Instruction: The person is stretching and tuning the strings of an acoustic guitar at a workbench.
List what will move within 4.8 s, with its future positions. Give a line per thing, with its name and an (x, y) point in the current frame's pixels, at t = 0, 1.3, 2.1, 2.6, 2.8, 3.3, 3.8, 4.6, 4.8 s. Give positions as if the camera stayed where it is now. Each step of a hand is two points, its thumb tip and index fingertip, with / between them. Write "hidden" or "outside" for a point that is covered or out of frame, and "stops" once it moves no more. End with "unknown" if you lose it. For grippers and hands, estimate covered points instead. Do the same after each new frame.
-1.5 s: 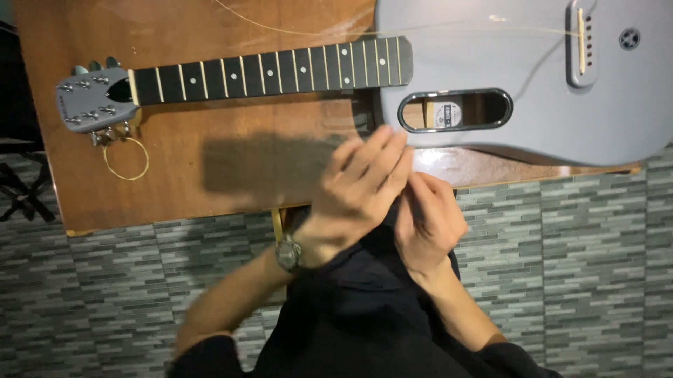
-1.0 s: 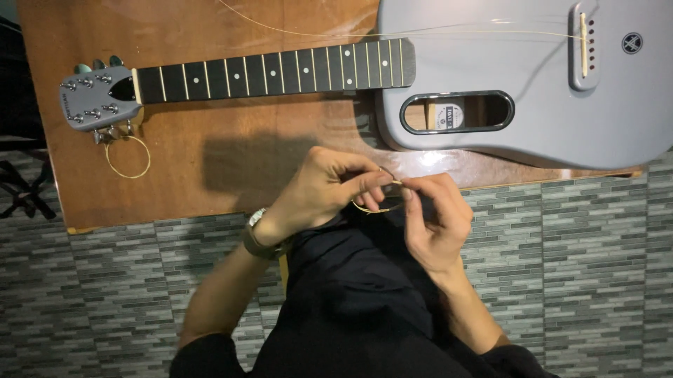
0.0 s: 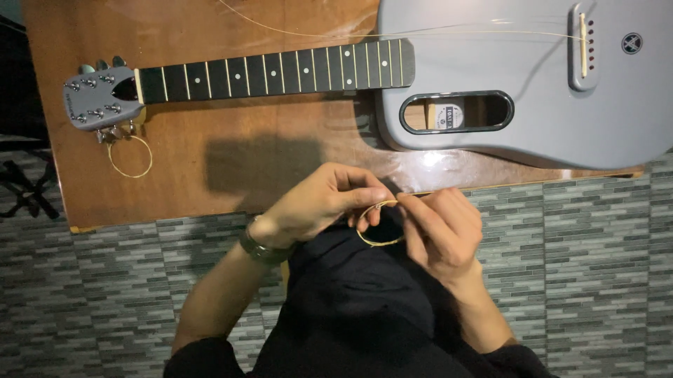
coiled bronze guitar string: (382, 223) (384, 204) (381, 217) (369, 209) (366, 200) (353, 183) (265, 171) (151, 156) (167, 152)
left hand: (384, 194)/(391, 200) (375, 186)/(381, 177) (378, 192)/(385, 189) (378, 188)/(380, 182) (374, 178)/(379, 174) (360, 234)/(373, 179) (243, 163)/(212, 151) (167, 136)/(120, 138) (183, 128)/(146, 123)
right hand: (403, 197)/(397, 197) (406, 187)/(402, 180) (394, 195)/(389, 191) (399, 193)/(391, 187) (388, 195)/(383, 181) (353, 184)/(354, 177) (351, 194)/(350, 181) (386, 207)/(383, 199) (402, 208)/(399, 201)

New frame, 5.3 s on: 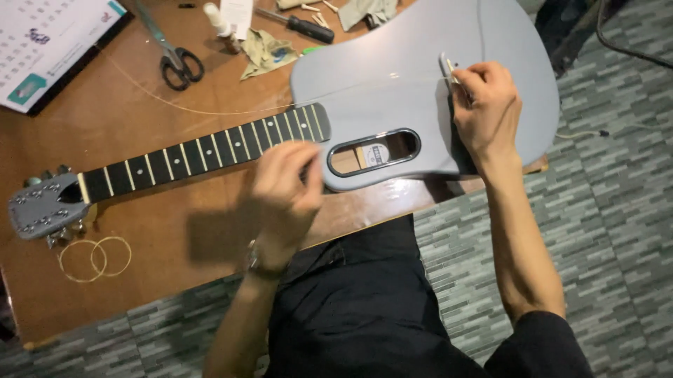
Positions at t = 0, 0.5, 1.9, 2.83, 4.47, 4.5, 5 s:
thin bronze guitar string: (284, 106) (365, 95) (257, 76) (245, 107) (287, 202) (281, 207) (262, 206)
left hand: (316, 158)/(317, 151) (341, 108)/(349, 96) unknown
right hand: (459, 86)/(456, 77) (395, 94)/(392, 95) (372, 97)/(365, 97) (306, 127)/(295, 126) (446, 131)/(435, 119) (461, 119)/(450, 110) (485, 73)/(490, 75)

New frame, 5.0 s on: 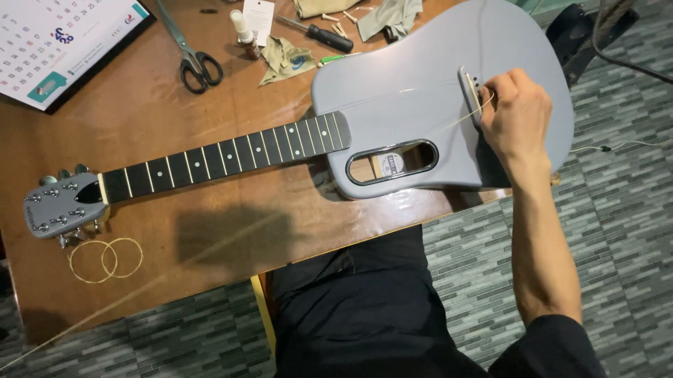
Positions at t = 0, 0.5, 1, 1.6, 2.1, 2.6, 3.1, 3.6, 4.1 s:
thin bronze guitar string: (263, 223) (513, 237) (385, 289) (377, 271) (373, 271) (369, 258) (383, 270) (375, 270) (375, 275)
right hand: (485, 90)/(490, 91) (496, 213)/(485, 210) (431, 299)/(439, 284) (389, 278)/(390, 266) (376, 271)/(377, 273) (370, 267)/(374, 262) (388, 271)/(388, 269) (385, 278)/(384, 269) (391, 279)/(387, 271)

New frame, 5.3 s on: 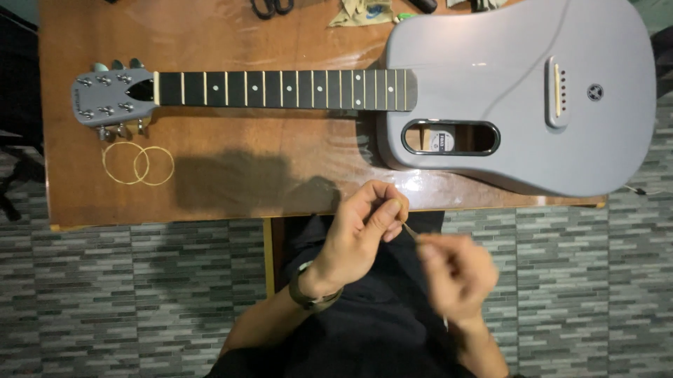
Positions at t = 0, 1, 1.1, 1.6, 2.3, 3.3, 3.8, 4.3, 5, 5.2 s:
thin bronze guitar string: (410, 232) (411, 233) (412, 235) (422, 215) (412, 222) (420, 230) (428, 228) (422, 241) (427, 241) (427, 239)
left hand: (398, 205)/(401, 209) (412, 223)/(411, 214) (411, 224)/(409, 214) (417, 225)/(420, 229) (422, 241)/(424, 234) (425, 243)/(430, 253) (434, 252)/(439, 237) (426, 241)/(429, 241) (425, 237)/(425, 234) (420, 233)/(418, 234)
right hand: (418, 247)/(416, 241) (412, 240)/(419, 237) (419, 240)/(423, 226) (433, 205)/(431, 205) (445, 235)/(450, 214) (449, 243)/(452, 221) (456, 237)/(455, 240) (432, 249)/(441, 232) (452, 248)/(441, 238) (436, 247)/(438, 242)

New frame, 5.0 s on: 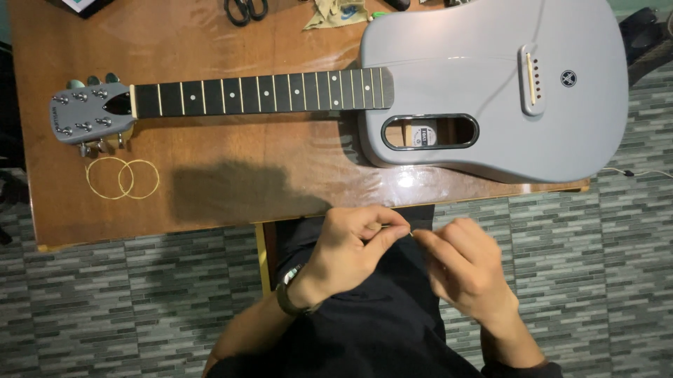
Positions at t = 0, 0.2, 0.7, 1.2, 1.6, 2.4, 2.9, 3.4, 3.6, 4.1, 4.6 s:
thin bronze guitar string: (410, 234) (410, 232) (401, 241) (400, 237) (399, 233) (400, 235) (405, 234) (398, 232) (396, 235) (382, 243) (399, 235)
left hand: (407, 230)/(407, 228) (403, 227)/(401, 228) (400, 220)/(400, 222) (400, 223)/(399, 224) (396, 223)/(396, 223) (399, 229)/(396, 230) (401, 226)/(401, 227) (393, 218)/(394, 220) (392, 220)/(392, 222) (382, 217)/(383, 218) (399, 227)/(404, 213)
right hand: (434, 239)/(423, 230) (419, 240)/(420, 234) (409, 231)/(415, 223) (416, 227)/(407, 224) (406, 229)/(405, 231) (405, 233)/(409, 242) (420, 235)/(404, 231) (405, 228)/(408, 220) (410, 227)/(405, 223) (402, 240)/(402, 235) (406, 241)/(407, 241)

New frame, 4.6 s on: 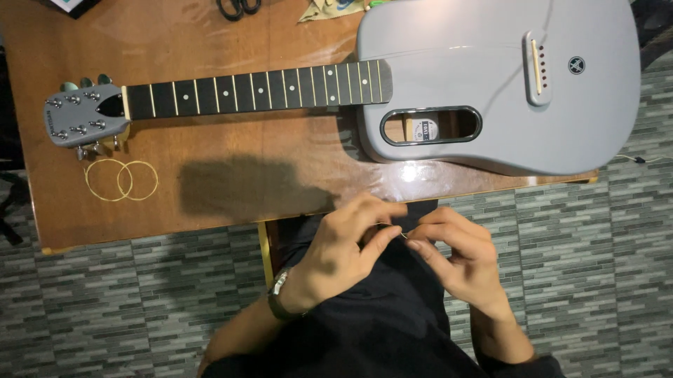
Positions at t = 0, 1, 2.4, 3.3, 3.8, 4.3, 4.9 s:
thin bronze guitar string: (400, 234) (408, 241) (410, 255) (402, 267) (418, 261) (415, 260) (424, 232)
left hand: (399, 226)/(404, 211) (403, 239)/(402, 238) (403, 259)/(404, 258) (411, 248)/(407, 252) (420, 239)/(412, 246) (419, 241)/(411, 245) (425, 240)/(413, 245)
right hand: (407, 239)/(408, 240) (414, 235)/(418, 235) (415, 258)/(413, 258) (428, 249)/(423, 253) (432, 239)/(441, 239) (431, 242)/(447, 230) (433, 242)/(439, 240)

